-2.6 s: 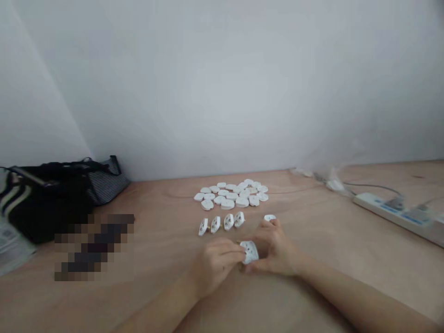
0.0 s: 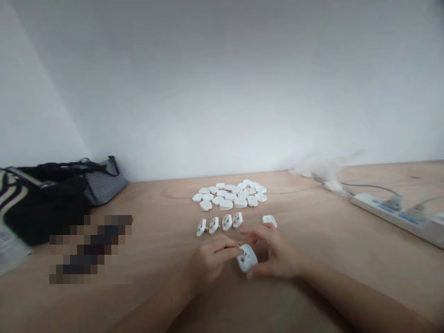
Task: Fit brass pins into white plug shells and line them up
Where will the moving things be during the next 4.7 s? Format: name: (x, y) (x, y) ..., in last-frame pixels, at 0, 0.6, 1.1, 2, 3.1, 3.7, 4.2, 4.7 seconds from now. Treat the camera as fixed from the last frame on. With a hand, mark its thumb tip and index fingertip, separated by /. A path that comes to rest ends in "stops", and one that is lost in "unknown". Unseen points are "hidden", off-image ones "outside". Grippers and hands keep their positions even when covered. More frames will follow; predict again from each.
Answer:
white plug shell: (247, 258) (247, 258) (242, 257) (237, 247) (238, 248) (248, 237) (248, 218) (249, 218)
white plug shell: (269, 220) (269, 220) (269, 220) (269, 220) (269, 220) (269, 220) (268, 228) (267, 234)
left hand: (231, 252)/(246, 256) (232, 252)/(248, 251) (244, 275)/(244, 245) (236, 260)/(238, 236) (242, 261)/(243, 239) (246, 269)/(241, 242) (241, 269)/(249, 249) (243, 268)/(249, 248)
right hand: (249, 283)/(240, 234) (248, 283)/(240, 231) (246, 287)/(240, 229) (253, 239)/(249, 243) (245, 254)/(241, 244) (249, 248)/(246, 229) (248, 226)/(246, 211) (268, 245)/(264, 230)

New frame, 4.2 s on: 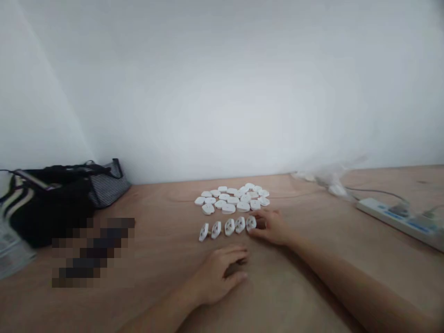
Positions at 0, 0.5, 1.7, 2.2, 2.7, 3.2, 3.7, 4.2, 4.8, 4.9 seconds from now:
white plug shell: (272, 234) (271, 241) (257, 256) (252, 256) (253, 258) (255, 254) (255, 256) (253, 257) (253, 260) (253, 261)
left hand: (245, 277)/(253, 256) (246, 276)/(253, 255) (242, 252)/(245, 253) (242, 254)/(248, 250) (247, 259)/(251, 253) (234, 252)/(241, 248) (233, 250)/(236, 254) (237, 244)/(240, 245) (248, 253)/(251, 252) (250, 255)/(252, 253)
right hand: (251, 231)/(250, 216) (271, 251)/(267, 235) (255, 275)/(252, 256) (249, 276)/(241, 249) (249, 279)/(242, 250) (254, 275)/(247, 246) (254, 277)/(248, 249) (253, 283)/(245, 251) (251, 285)/(246, 245) (251, 285)/(246, 244)

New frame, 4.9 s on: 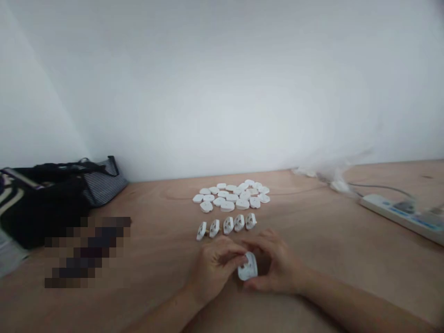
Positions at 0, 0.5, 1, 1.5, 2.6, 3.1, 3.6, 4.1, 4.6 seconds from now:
white plug shell: (248, 266) (246, 261) (234, 247) (239, 257) (240, 257) (240, 254) (244, 252) (265, 217) (262, 221)
left hand: (246, 258)/(248, 256) (249, 289)/(250, 251) (234, 260)/(229, 229) (238, 273)/(235, 236) (241, 273)/(238, 239) (244, 270)/(239, 239) (245, 270)/(237, 234) (241, 287)/(246, 252) (234, 288)/(242, 255)
right hand: (247, 290)/(241, 246) (248, 293)/(243, 241) (242, 275)/(239, 266) (259, 242)/(251, 242) (248, 255)/(246, 257) (249, 262)/(243, 235) (247, 269)/(239, 243) (266, 223)/(263, 208) (259, 259)/(250, 240)

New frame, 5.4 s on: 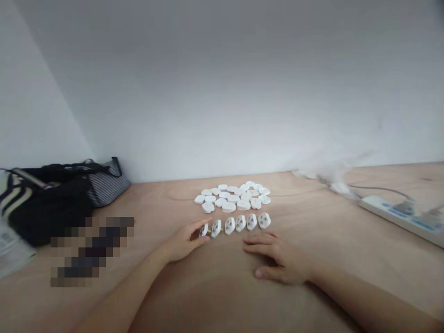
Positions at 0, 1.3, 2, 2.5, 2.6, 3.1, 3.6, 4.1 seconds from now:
white plug shell: (216, 228) (216, 228) (216, 227) (246, 252) (249, 257) (216, 226) stops
white plug shell: (230, 226) (230, 226) (230, 226) (230, 226) (230, 226) (230, 226) (230, 226) (223, 247)
left hand: (209, 237)/(214, 220) (209, 243)/(206, 226) (219, 238)/(225, 216) (247, 268)/(243, 249) (251, 272)/(247, 248) (222, 237)/(217, 216) (230, 240)/(231, 211) (225, 259)/(226, 240)
right hand: (259, 281)/(243, 249) (259, 278)/(246, 244) (260, 284)/(246, 247) (259, 257)/(252, 240) (259, 255)/(253, 241) (260, 250)/(253, 243) (259, 257)/(252, 242) (260, 258)/(252, 243)

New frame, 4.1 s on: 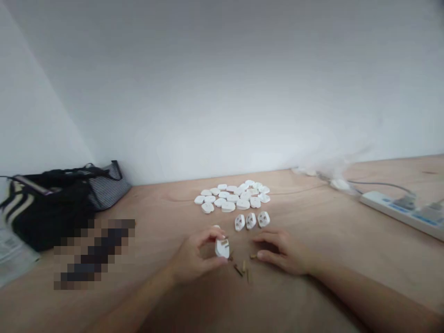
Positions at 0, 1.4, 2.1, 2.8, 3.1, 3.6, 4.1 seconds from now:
white plug shell: (222, 248) (226, 224) stops
white plug shell: (239, 223) (239, 223) (240, 222) (254, 233) (243, 250) (245, 253) (243, 247)
left hand: (224, 260)/(224, 241) (226, 237)/(234, 207) (222, 246)/(228, 227) (212, 237)/(221, 229) (218, 251)/(226, 244) (232, 265)/(243, 248) (226, 247)/(229, 242)
right hand: (259, 258)/(251, 242) (259, 262)/(252, 245) (243, 232)/(238, 216) (256, 245)/(248, 225) (246, 266)/(238, 242) (245, 270)/(240, 235) (245, 260)/(242, 229)

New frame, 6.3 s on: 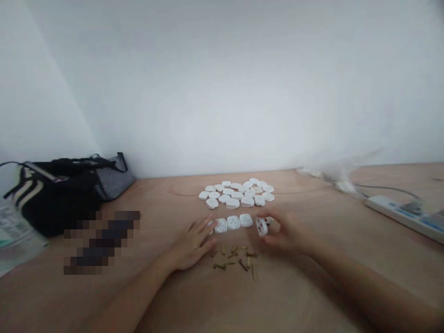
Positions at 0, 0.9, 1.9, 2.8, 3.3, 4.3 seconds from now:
white plug shell: (262, 226) (257, 242) (259, 219) stops
white plug shell: (268, 220) (268, 220) (268, 220) (277, 216) (269, 240) (268, 229)
left hand: (215, 242)/(218, 222) (228, 241)/(230, 235) (236, 269)/(237, 263) (220, 239)/(225, 226) (220, 237)/(225, 226) (247, 247)/(244, 252)
right hand: (266, 235)/(257, 218) (259, 259)/(251, 230) (259, 226)/(258, 213) (275, 222)/(271, 210) (269, 253)/(259, 227) (264, 242)/(263, 221)

